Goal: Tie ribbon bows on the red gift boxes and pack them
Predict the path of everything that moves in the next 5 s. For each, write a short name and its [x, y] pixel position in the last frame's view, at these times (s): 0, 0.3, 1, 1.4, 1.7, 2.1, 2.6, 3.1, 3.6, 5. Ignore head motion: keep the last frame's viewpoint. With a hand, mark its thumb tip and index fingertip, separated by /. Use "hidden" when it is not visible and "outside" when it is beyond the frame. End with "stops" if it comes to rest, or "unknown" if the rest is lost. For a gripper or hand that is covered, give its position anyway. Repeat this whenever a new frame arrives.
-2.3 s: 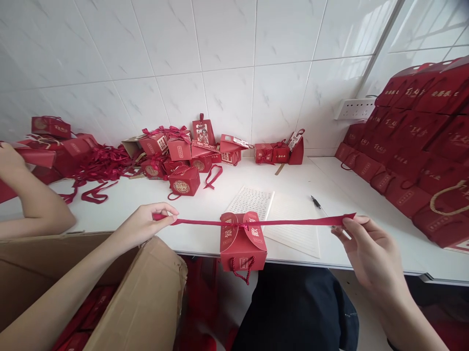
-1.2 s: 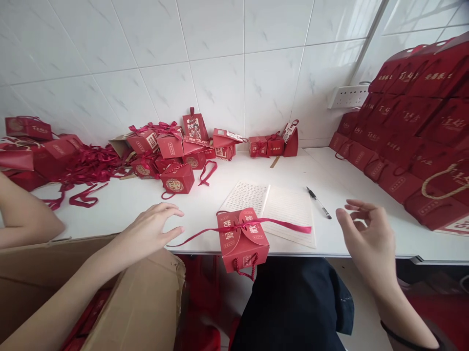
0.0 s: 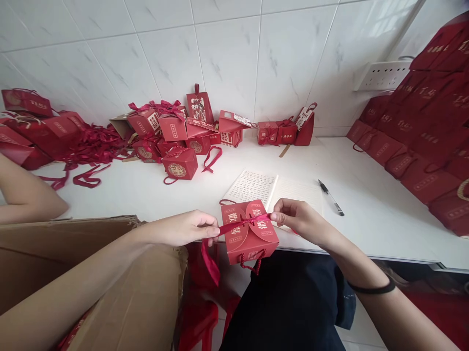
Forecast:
red gift box with petal flaps and cord handles: [248, 232] [250, 230] [250, 230] [251, 230] [256, 229] [286, 235] [305, 228] [341, 213] [351, 210] [354, 211]
crimson satin ribbon: [247, 221] [249, 221] [249, 221] [249, 222] [255, 218] [285, 222] [307, 215] [346, 205] [354, 200] [356, 204]
left hand: [224, 232]/[211, 244] [223, 231]/[209, 242] [220, 231]/[203, 238] [220, 228]/[204, 236] [226, 221]/[216, 231] [258, 219]/[256, 225] [283, 210]/[282, 211] [318, 197]/[313, 198] [327, 196]/[323, 198] [348, 193]/[329, 205]
right hand: [268, 213]/[277, 220] [272, 213]/[280, 220] [274, 215]/[284, 223] [276, 216]/[287, 225] [282, 219]/[286, 227] [326, 227]/[323, 241] [360, 236]/[350, 248] [413, 223]/[390, 235] [415, 203]/[393, 218] [412, 205]/[404, 229]

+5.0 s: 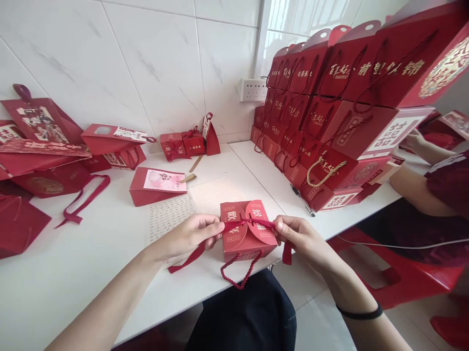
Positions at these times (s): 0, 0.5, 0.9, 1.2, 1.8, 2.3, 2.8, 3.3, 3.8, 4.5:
red gift box with petal flaps and cord handles: [247, 230] [246, 233] [245, 234] [244, 235] [236, 242] [229, 260] [114, 316] [98, 318] [98, 307] [39, 350]
crimson satin ribbon: [247, 222] [245, 223] [245, 223] [245, 224] [238, 229] [229, 254] [115, 307] [98, 303] [99, 296] [38, 337]
left hand: [227, 223]/[216, 241] [224, 225]/[214, 241] [222, 225]/[213, 239] [222, 228]/[212, 241] [217, 230]/[209, 250] [200, 262]/[183, 287] outside outside [47, 338]/outside outside
right hand: [275, 220]/[280, 240] [271, 226]/[277, 238] [271, 228]/[278, 238] [271, 229]/[277, 238] [267, 231]/[274, 246] [256, 244]/[265, 260] [150, 271]/[180, 278] [144, 271]/[169, 275] [142, 276]/[165, 285] [55, 303]/[63, 310]

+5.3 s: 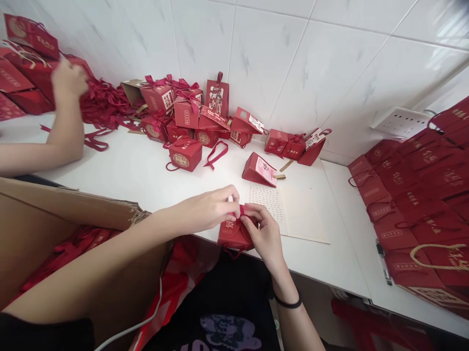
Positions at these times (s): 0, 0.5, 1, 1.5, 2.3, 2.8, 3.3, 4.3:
crimson satin ribbon: [241, 212] [237, 213] [238, 212] [239, 214] [241, 219] [241, 220] [241, 222] [243, 226]
left hand: [233, 215]/[234, 218] [241, 204]/[241, 206] [235, 210]/[236, 213] [237, 225]/[234, 223] [239, 213]/[237, 225] [239, 215]/[235, 228] [238, 218]/[231, 229] [231, 226]/[228, 227]
right hand: [243, 216]/[242, 208] [242, 220]/[236, 221] [242, 218]/[238, 218] [245, 219]/[247, 220] [252, 217]/[250, 217] [243, 223]/[242, 228] [247, 226]/[246, 233] [249, 237]/[254, 242]

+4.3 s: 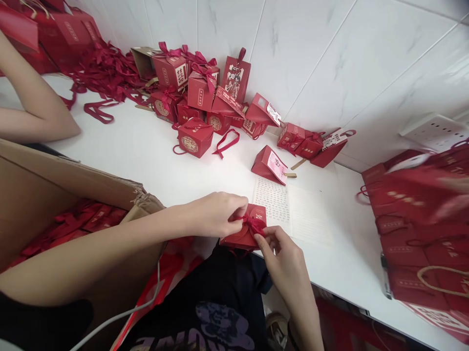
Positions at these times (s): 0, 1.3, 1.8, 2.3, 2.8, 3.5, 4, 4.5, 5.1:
red gift box with petal flaps and cord handles: [244, 229] [244, 228] [244, 227] [245, 230] [252, 228] [256, 234] stops
crimson satin ribbon: [251, 223] [248, 223] [249, 224] [252, 224] [262, 225] [260, 230] [260, 229] [254, 215] [256, 215]
left hand: [240, 222]/[237, 222] [227, 228]/[219, 222] [224, 226]/[218, 219] [245, 215]/[234, 213] [251, 225]/[247, 226] [249, 226]/[248, 226] [246, 225]/[244, 228] stops
right hand: [257, 235]/[260, 240] [267, 230]/[274, 231] [270, 231]/[268, 228] [271, 205]/[267, 212] [251, 188]/[250, 191] [231, 203]/[230, 210] [228, 202]/[229, 207] [238, 189]/[240, 196] [265, 188]/[262, 199]

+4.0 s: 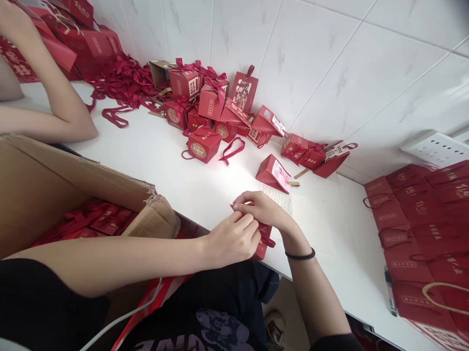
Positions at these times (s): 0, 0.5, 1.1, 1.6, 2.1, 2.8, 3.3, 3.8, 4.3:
red gift box with petal flaps and cord handles: [261, 239] [259, 240] [260, 238] [256, 237] [250, 232] [252, 230] [255, 230] [253, 233] [252, 238]
crimson satin ribbon: [265, 234] [259, 220] [261, 220] [259, 221] [256, 224] [257, 221] [259, 224] [256, 225] [256, 235]
left hand: [252, 229]/[249, 232] [251, 226]/[248, 231] [251, 226]/[250, 230] [255, 228]/[256, 217] [247, 218]/[228, 221] [248, 217]/[231, 219] [247, 218]/[230, 219] [255, 206]/[244, 207] [246, 215]/[235, 215]
right hand: [234, 206]/[235, 211] [244, 194]/[246, 201] [270, 195]/[266, 205] [280, 204]/[283, 200] [274, 232]/[274, 257] [271, 231]/[271, 248] [276, 234]/[279, 252] [281, 215]/[277, 224] [271, 252]/[289, 231]

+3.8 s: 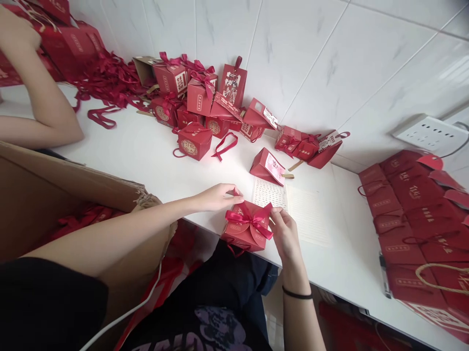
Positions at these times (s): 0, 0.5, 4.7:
crimson satin ribbon: [250, 219] [250, 229] hidden
left hand: [247, 200]/[238, 202] [240, 210]/[229, 210] unknown
right hand: [274, 208]/[271, 217] [265, 245]/[282, 224] unknown

